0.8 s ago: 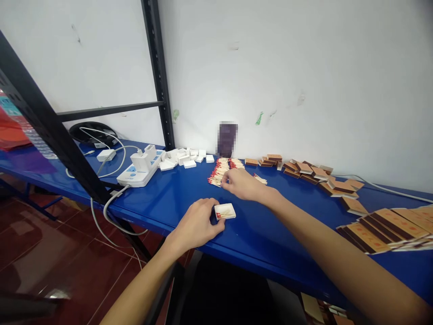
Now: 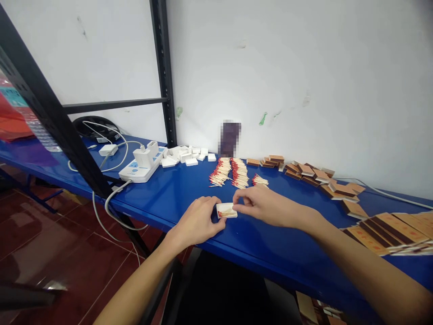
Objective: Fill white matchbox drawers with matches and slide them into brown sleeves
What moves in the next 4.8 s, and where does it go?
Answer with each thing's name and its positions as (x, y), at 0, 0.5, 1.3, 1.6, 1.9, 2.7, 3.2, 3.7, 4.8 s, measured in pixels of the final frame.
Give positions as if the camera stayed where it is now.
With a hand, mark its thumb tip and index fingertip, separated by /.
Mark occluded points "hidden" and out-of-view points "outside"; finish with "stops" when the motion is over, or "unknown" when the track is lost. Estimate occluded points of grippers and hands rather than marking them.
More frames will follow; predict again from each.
right hand: (235, 206)/(239, 211) (249, 187)/(249, 190) (244, 213)/(244, 217) (241, 216)/(240, 219) (246, 192)/(244, 191) (244, 188)/(243, 190) (243, 193)/(245, 199) (217, 186)/(213, 183) (243, 189)/(243, 192)

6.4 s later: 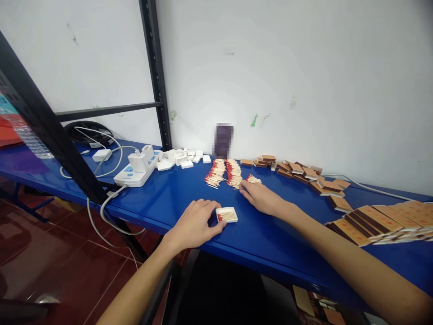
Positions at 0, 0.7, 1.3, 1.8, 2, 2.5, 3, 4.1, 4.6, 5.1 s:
right hand: (242, 190)/(241, 192) (228, 198)/(228, 203) (234, 201)/(236, 207) (241, 188)/(240, 189) (239, 187)/(239, 188) (238, 200)/(239, 203) (238, 188)/(240, 190) (237, 201)/(238, 209) (237, 199)/(241, 205) (240, 188)/(240, 188)

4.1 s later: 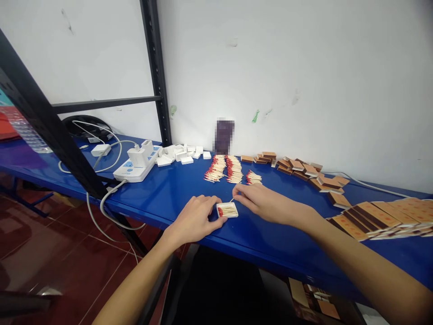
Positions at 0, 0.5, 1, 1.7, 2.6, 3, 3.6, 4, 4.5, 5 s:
right hand: (236, 197)/(237, 204) (237, 195)/(241, 201) (240, 185)/(240, 184) (238, 192)/(237, 193) (240, 192)/(243, 196) (237, 188)/(236, 192) (237, 183)/(238, 186) (237, 185)/(238, 189) (236, 206)/(239, 209) (264, 189)/(262, 188)

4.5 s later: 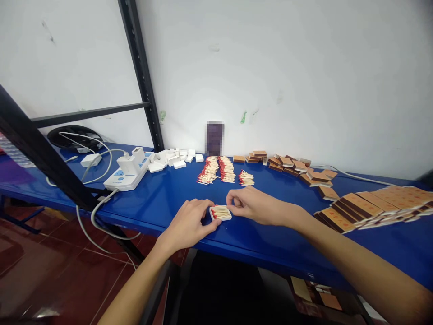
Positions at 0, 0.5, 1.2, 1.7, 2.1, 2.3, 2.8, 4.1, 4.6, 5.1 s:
brown matchbox sleeve: (329, 193) (329, 193) (329, 193) (329, 193) (329, 193) (328, 193) (325, 191) (256, 210) (241, 216) (236, 219)
left hand: (221, 220)/(216, 214) (221, 219)/(216, 215) (221, 218)/(215, 212) (221, 222)/(219, 209) (221, 220)/(221, 216) (221, 220)/(223, 216) (221, 221)/(222, 212) (221, 223)/(221, 214) (221, 223)/(221, 213) (223, 229)/(224, 218)
right hand: (229, 208)/(232, 211) (257, 188)/(255, 187) (245, 194)/(246, 199) (256, 207)/(256, 210) (304, 229)/(297, 229) (313, 205)/(309, 203) (310, 185)/(320, 183) (256, 216)/(251, 198) (241, 226)/(233, 209) (233, 230)/(227, 214)

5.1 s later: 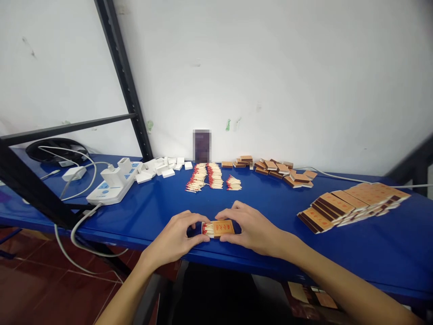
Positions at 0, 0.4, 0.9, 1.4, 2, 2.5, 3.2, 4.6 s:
brown matchbox sleeve: (223, 227) (213, 235) (266, 224) (318, 218) (314, 219) hidden hidden hidden
white matchbox drawer: hidden hidden hidden hidden hidden hidden (192, 209) (213, 220)
brown matchbox sleeve: (227, 164) (227, 164) (227, 164) (227, 164) (227, 164) (227, 164) (247, 181) hidden
left hand: (210, 238)/(211, 227) (213, 243)/(195, 243) (212, 241)/(205, 236) (210, 232)/(206, 232) (169, 177)/(179, 178) (173, 179)/(173, 173) (193, 215)/(192, 201) (210, 226)/(209, 218)
right hand: (220, 238)/(215, 222) (213, 247)/(208, 235) (272, 235)/(263, 219) (321, 222)/(318, 214) (256, 221)/(253, 221) (236, 163)/(229, 159) (250, 184)/(245, 173) (235, 190)/(233, 191)

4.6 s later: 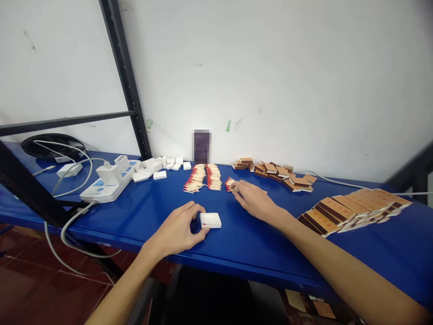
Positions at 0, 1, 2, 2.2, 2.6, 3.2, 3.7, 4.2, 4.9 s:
white matchbox drawer: (210, 220) (209, 219) (210, 217) (210, 218) (210, 217) (210, 218) (209, 218) (198, 220) (198, 217)
left hand: (207, 226)/(206, 218) (207, 226)/(206, 218) (210, 225)/(206, 216) (208, 226)/(206, 215) (209, 226)/(206, 216) (208, 225)/(205, 217) (208, 225)/(204, 218) (194, 228)/(192, 221) (196, 224)/(192, 218)
right hand: (234, 190)/(232, 192) (217, 207)/(217, 211) (216, 210)/(216, 213) (230, 194)/(228, 194) (236, 189)/(237, 192) (211, 194)/(209, 195) (199, 189)/(198, 190) (201, 189)/(202, 190) (193, 190)/(195, 191)

